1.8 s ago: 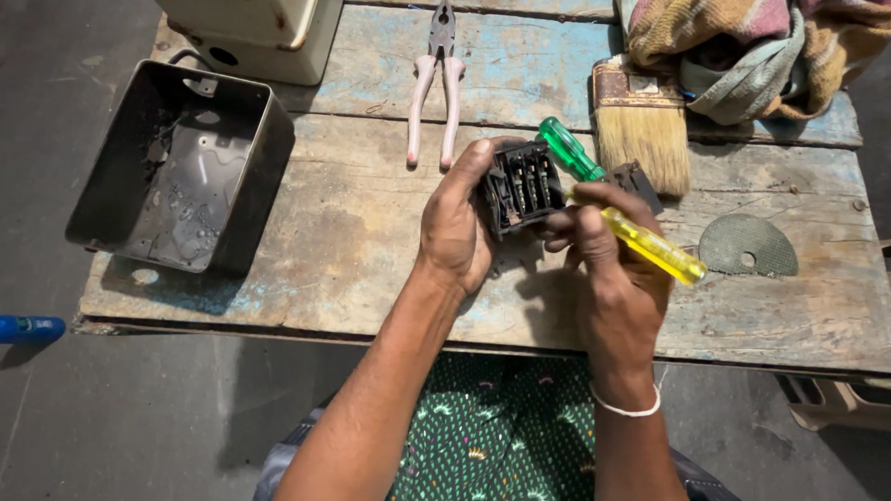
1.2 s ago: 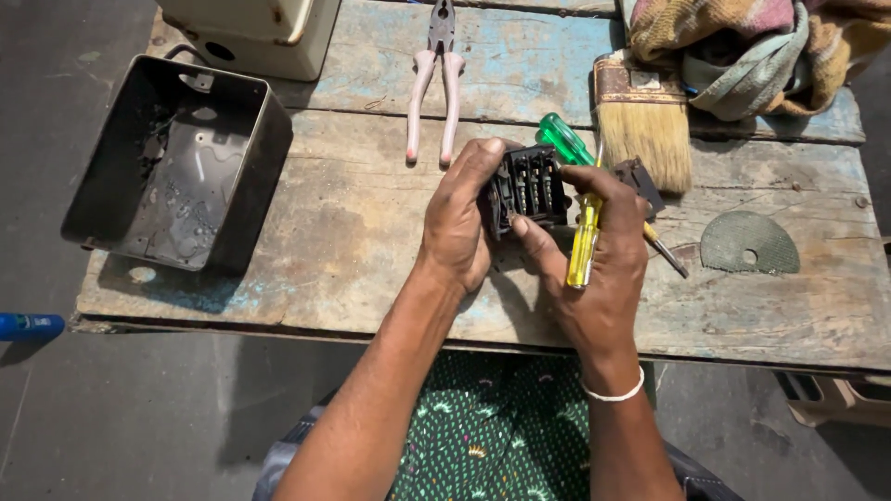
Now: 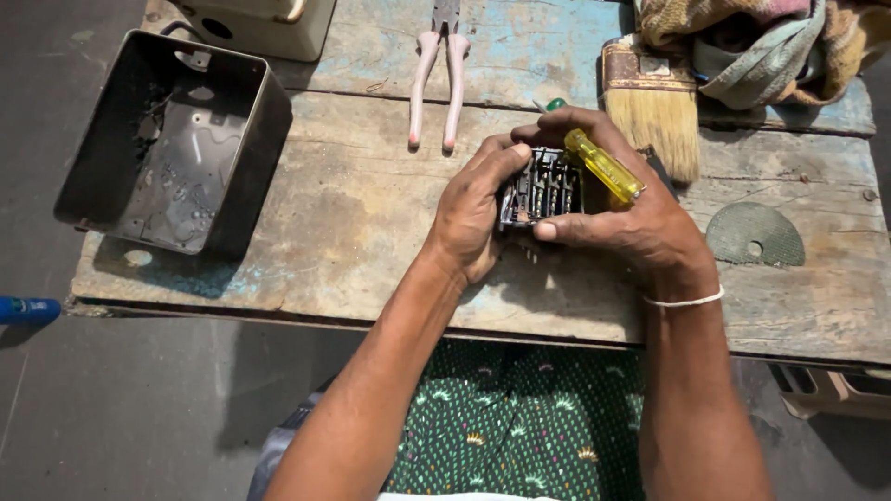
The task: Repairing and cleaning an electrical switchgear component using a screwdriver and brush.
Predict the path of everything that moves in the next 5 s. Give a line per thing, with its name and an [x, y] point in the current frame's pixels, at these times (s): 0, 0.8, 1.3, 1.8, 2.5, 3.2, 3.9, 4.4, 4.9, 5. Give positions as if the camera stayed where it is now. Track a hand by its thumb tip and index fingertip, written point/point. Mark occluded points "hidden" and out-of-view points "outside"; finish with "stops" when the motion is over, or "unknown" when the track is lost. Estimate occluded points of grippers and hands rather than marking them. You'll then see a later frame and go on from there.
black switchgear contact block: [542, 188] [550, 206] [555, 216] [558, 218] [538, 187] [534, 177] stops
yellow-handled screwdriver: [594, 157] [625, 152] [617, 149] [619, 153] [696, 152] [633, 242] [624, 242] [626, 241] [654, 244] [661, 242]
left hand: [521, 147]/[533, 145] [527, 174]/[549, 140] [548, 188]/[543, 163] [551, 191]/[546, 167] [514, 157]/[533, 147] [504, 138]/[527, 135] stops
right hand: [541, 242]/[540, 118] [598, 167]/[568, 126] [562, 156]/[563, 133] [563, 165]/[573, 130] [638, 124]/[628, 96] [592, 213]/[589, 215] [577, 218]/[577, 215] [578, 216]/[577, 215] [603, 214]/[602, 215] [615, 208]/[613, 209]

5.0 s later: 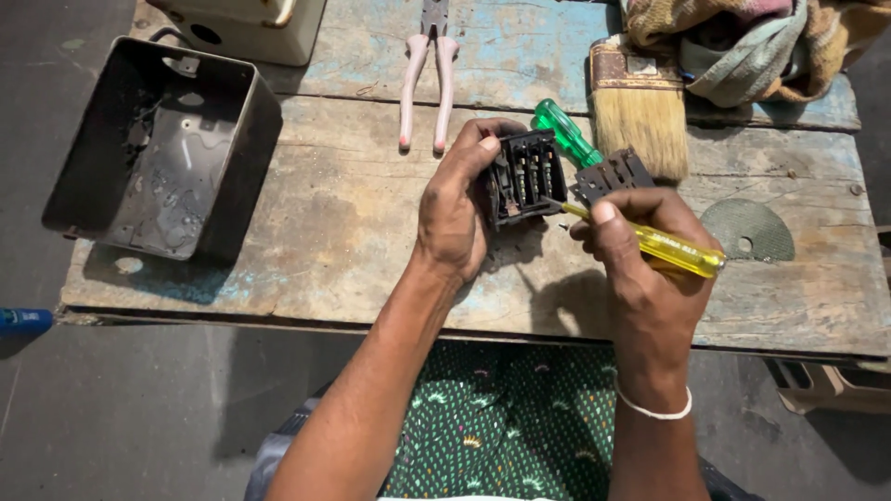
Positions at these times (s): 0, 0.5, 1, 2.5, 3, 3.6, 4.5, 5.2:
yellow-handled screwdriver: [649, 239] [610, 219] [623, 190] [619, 219] [613, 214] [603, 215] [628, 214] [612, 221]
left hand: [489, 142]/[517, 130] [498, 146]/[523, 135] [505, 148]/[533, 139] [485, 140]/[525, 126] [488, 144]/[531, 122] stops
right hand: [602, 206]/[601, 208] [565, 192]/[568, 192] [576, 168]/[579, 174] [578, 190]/[579, 194] [572, 186]/[569, 187] [566, 190]/[564, 186] [588, 187]/[586, 185] [574, 192]/[573, 190]

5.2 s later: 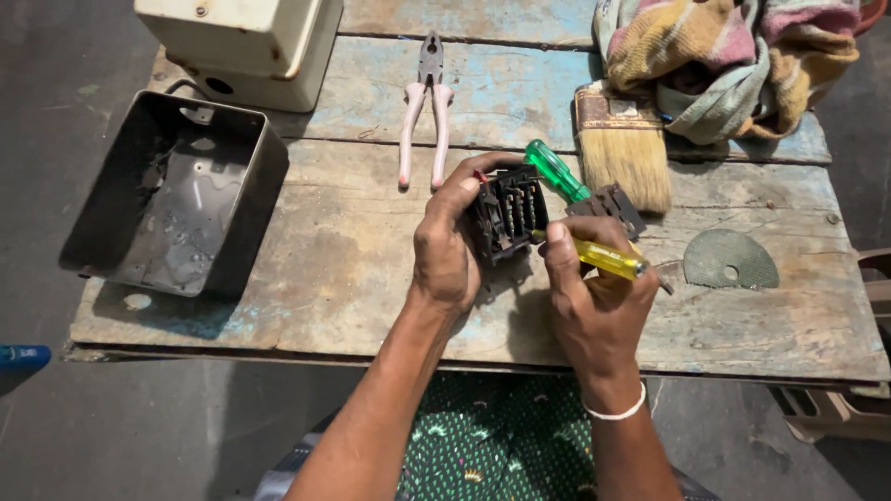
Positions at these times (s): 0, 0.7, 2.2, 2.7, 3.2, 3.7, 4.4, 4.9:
yellow-handled screwdriver: [590, 252] [588, 250] [597, 243] [634, 238] [606, 229] [588, 236] [599, 233] [580, 232]
right hand: [554, 227]/[553, 224] [553, 230]/[553, 228] [563, 220]/[561, 223] [596, 215]/[589, 211] [572, 207]/[563, 205] [553, 216]/[548, 219] [570, 210]/[559, 217] [545, 213]/[542, 211]

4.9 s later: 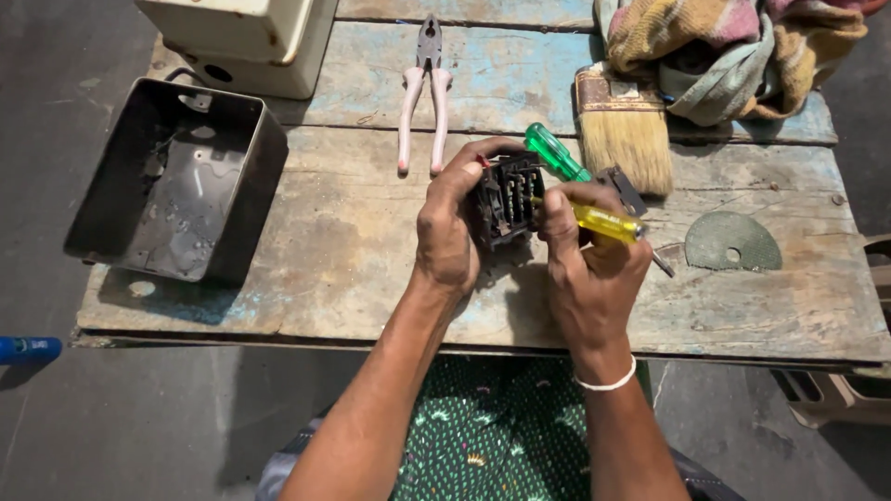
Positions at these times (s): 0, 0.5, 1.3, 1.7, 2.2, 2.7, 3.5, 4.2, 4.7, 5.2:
yellow-handled screwdriver: [588, 216] [615, 224] [586, 214] [581, 237] [586, 218] [572, 224] [595, 229] [575, 226] [618, 231] [590, 214]
right hand: [553, 197]/[550, 195] [579, 196]/[573, 198] [550, 194]/[544, 191] [546, 215]/[543, 215] [550, 196]/[542, 196] [536, 205]/[532, 204] [559, 204]/[554, 200] [542, 205]/[541, 199] [571, 206]/[567, 199] [556, 193]/[551, 188]

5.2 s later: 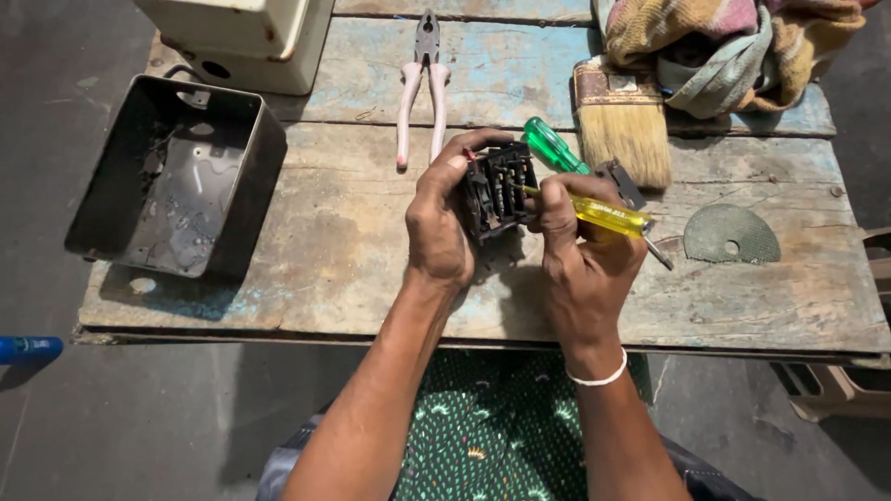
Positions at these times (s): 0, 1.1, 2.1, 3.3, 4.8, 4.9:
yellow-handled screwdriver: [588, 209] [576, 233] [578, 210] [590, 212] [590, 226] [590, 226]
left hand: [458, 161]/[501, 136] [458, 162]/[498, 135] [466, 162]/[502, 136] [456, 162]/[495, 135] [483, 194]/[497, 130] [486, 194]/[497, 131]
right hand: [553, 188]/[548, 183] [544, 208]/[539, 208] [544, 190]/[543, 183] [555, 190]/[549, 185] [555, 209]/[546, 207] [553, 210]/[544, 209]

